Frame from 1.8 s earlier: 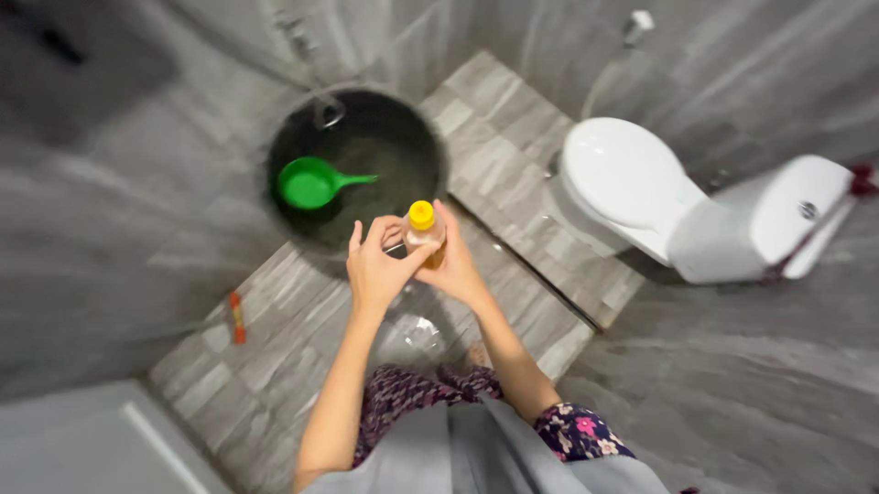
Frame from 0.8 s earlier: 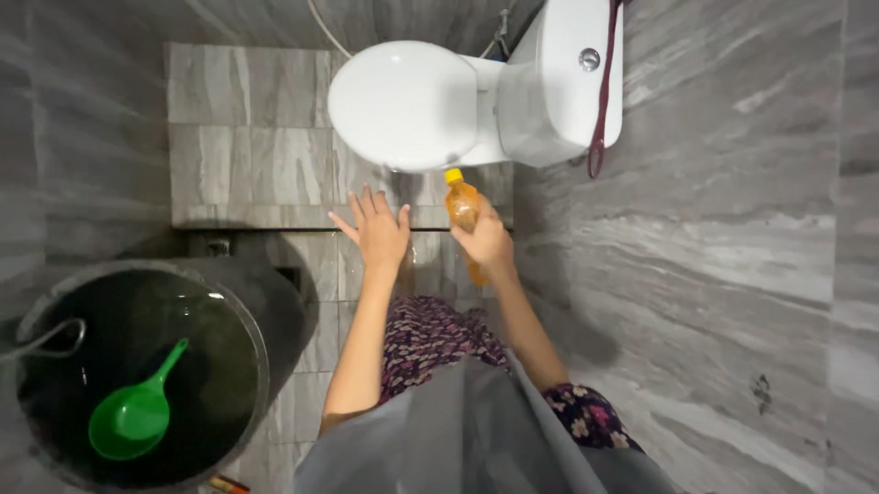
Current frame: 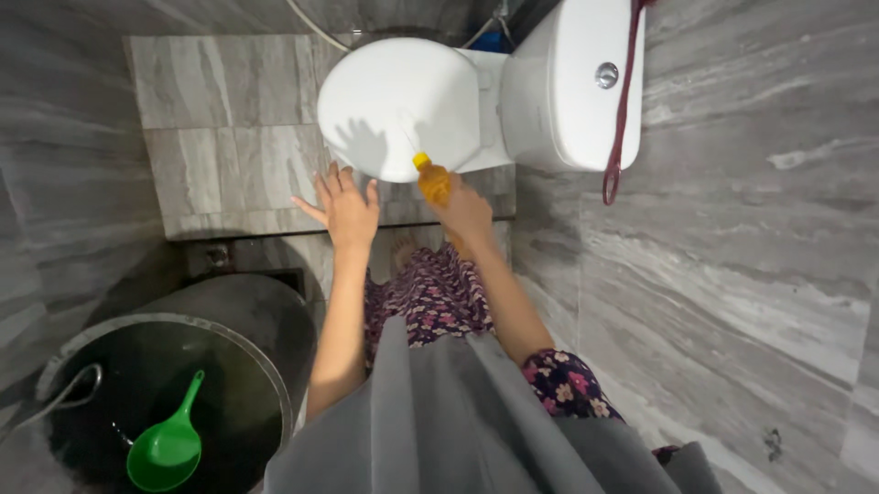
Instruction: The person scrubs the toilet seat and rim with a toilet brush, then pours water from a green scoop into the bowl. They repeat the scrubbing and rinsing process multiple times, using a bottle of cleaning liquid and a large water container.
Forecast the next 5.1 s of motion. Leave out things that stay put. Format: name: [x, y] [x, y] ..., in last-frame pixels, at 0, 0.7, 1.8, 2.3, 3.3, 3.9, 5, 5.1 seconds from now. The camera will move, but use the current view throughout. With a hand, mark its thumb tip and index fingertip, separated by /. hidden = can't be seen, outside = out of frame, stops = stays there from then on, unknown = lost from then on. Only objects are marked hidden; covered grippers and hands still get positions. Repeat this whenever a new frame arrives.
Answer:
bottle of orange liquid with yellow cap: [442, 195] [552, 145] [636, 113] stops
long-handled maroon toilet brush: [625, 91] [625, 91] [617, 60] [668, 57] [425, 124] [435, 119] [447, 120] [419, 115]
left hand: [374, 186]/[347, 170] [488, 162]/[476, 136] [598, 139]/[588, 102] [572, 141]/[570, 94] [443, 187]/[426, 155] [393, 198]/[381, 163] [398, 190]/[394, 159] [404, 188]/[400, 159]
right hand: [431, 198]/[450, 173] [520, 154]/[569, 125] [587, 163]/[608, 144] [638, 126]/[670, 97] [442, 184]/[445, 161] [439, 184]/[448, 163] [444, 183]/[447, 163] [431, 184]/[432, 165]

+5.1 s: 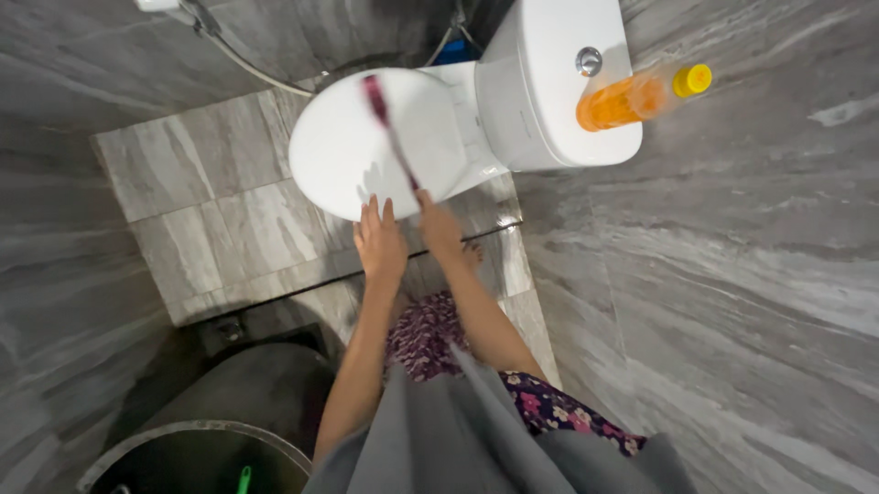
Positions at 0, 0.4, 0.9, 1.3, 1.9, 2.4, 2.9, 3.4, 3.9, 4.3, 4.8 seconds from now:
long-handled maroon toilet brush: [397, 148] [471, 137] [473, 129] [474, 124] [480, 125] [482, 175] [488, 190] [368, 194] [358, 181] [402, 142] [428, 117]
left hand: [398, 229]/[387, 200] [421, 217]/[414, 189] [451, 195]/[448, 166] [474, 174]/[471, 143] [466, 181]/[465, 148] [449, 208]/[449, 173] [452, 229]/[455, 197] [405, 240]/[390, 211] [383, 239]/[367, 210] [364, 228]/[347, 200] [360, 218]/[346, 190]
right hand: [426, 216]/[423, 196] [478, 214]/[484, 186] [492, 187]/[488, 169] [491, 186]/[491, 170] [497, 181]/[493, 173] [496, 235]/[496, 216] [496, 242]/[499, 224] [413, 255]/[410, 236] [400, 230]/[396, 212] [418, 210]/[414, 177] [438, 186]/[437, 155]

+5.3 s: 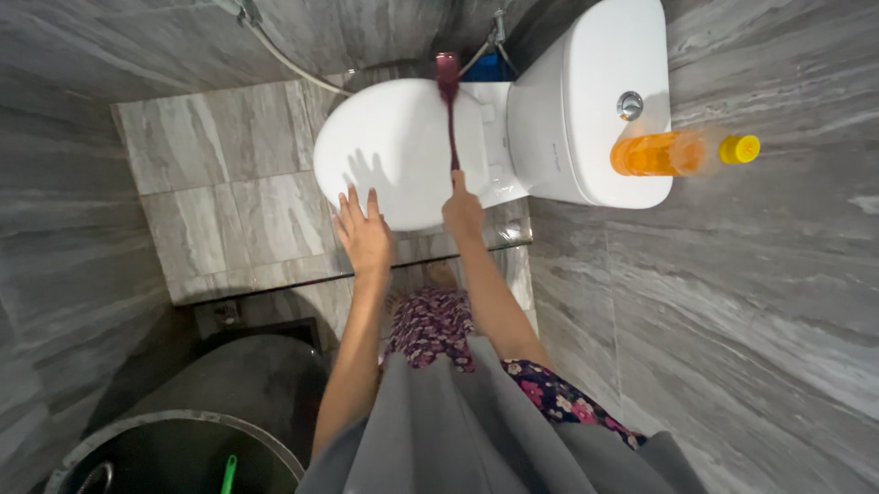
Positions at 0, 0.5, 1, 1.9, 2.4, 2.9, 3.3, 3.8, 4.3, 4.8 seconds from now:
long-handled maroon toilet brush: [452, 129] [472, 176] [477, 196] [419, 226] [433, 254] [439, 259] [427, 275] [426, 275] [422, 284] [452, 271]
left hand: [381, 218]/[370, 190] [377, 230]/[366, 201] [405, 248]/[399, 219] [409, 291]/[398, 263] [414, 301]/[401, 272] [424, 305]/[410, 277] [425, 305]/[413, 276] [417, 318]/[403, 290] [416, 322]/[397, 300] [413, 353]/[397, 330]
right hand: [454, 198]/[455, 171] [460, 250]/[468, 227] [475, 271]/[474, 252] [445, 290]/[445, 271] [471, 316]/[461, 292] [465, 331]/[462, 303] [425, 350]/[435, 326] [457, 338]/[450, 313] [452, 347]/[448, 321] [458, 340]/[460, 316]

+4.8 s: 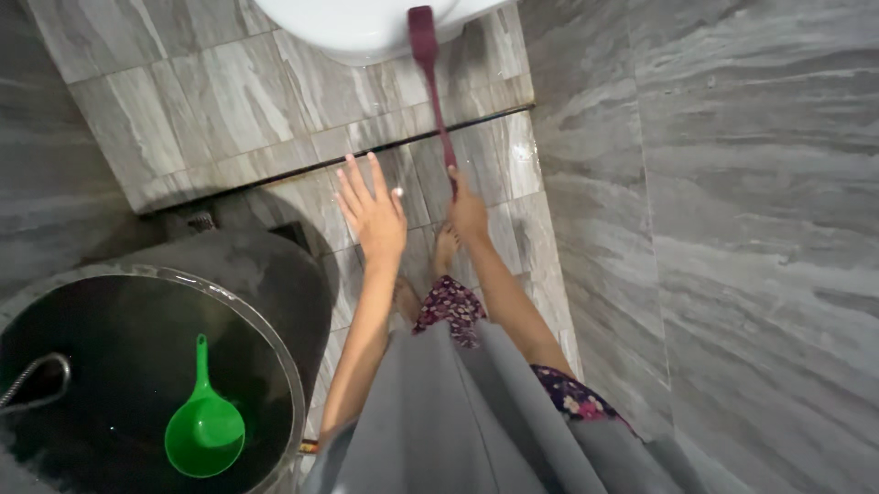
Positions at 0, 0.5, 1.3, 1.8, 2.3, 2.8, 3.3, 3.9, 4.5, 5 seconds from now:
long-handled maroon toilet brush: [438, 110] [417, 104] [489, 88] [489, 65] [483, 6] [423, 39] [387, 25] [344, 40] [297, 48] [299, 6]
left hand: [395, 191]/[369, 156] [400, 200]/[374, 163] [379, 195]/[349, 163] [381, 176]/[352, 141] [383, 140]/[352, 101] [376, 125]/[340, 85] [314, 115]/[272, 69] [301, 105]/[249, 59] [284, 87]/[233, 42] [301, 43]/outside
right hand: [455, 198]/[453, 168] [451, 194]/[444, 164] [484, 175]/[493, 144] [485, 135]/[491, 105] [478, 112]/[487, 76] [445, 140]/[441, 111] [410, 131]/[406, 94] [387, 140]/[375, 105] [364, 130]/[351, 104] [371, 71]/[350, 45]

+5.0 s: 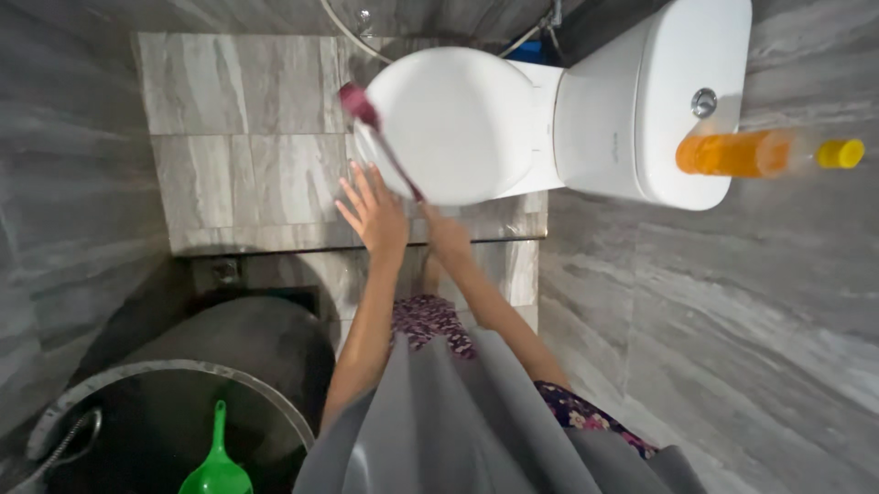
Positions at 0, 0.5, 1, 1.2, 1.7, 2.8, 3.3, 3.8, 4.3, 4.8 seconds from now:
long-handled maroon toilet brush: [393, 156] [395, 139] [387, 154] [450, 117] [443, 138] [392, 167] [393, 166] [386, 159] [379, 179] [398, 201]
left hand: [393, 198]/[369, 163] [406, 178]/[377, 142] [403, 188]/[374, 151] [394, 196]/[366, 161] [394, 218]/[372, 185] [368, 217]/[341, 183] [375, 228]/[353, 188] [368, 237]/[347, 206] [369, 254]/[352, 221] [374, 261]/[357, 226]
right hand: [435, 216]/[424, 193] [448, 199]/[429, 170] [453, 207]/[431, 188] [466, 197]/[458, 167] [452, 216]/[452, 189] [430, 230]/[419, 212] [428, 227]/[418, 208] [421, 216]/[412, 196] [413, 231]/[403, 214] [442, 243]/[426, 226]

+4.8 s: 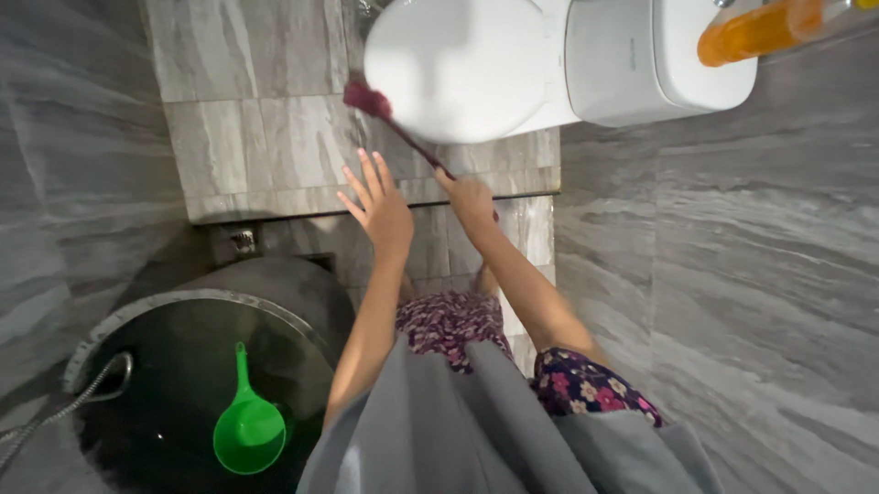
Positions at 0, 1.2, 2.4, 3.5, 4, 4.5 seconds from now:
long-handled maroon toilet brush: [412, 143] [531, 129] [442, 70] [442, 90] [470, 95] [481, 137]
left hand: [392, 194]/[374, 154] [503, 187]/[483, 150] [436, 127]/[418, 77] [436, 118]/[420, 74] [467, 147]/[451, 109] [479, 176]/[441, 145]
right hand: [458, 184]/[441, 168] [555, 197]/[549, 174] [470, 141]/[463, 121] [469, 156]/[464, 134] [487, 178]/[483, 152] [496, 218]/[495, 189]

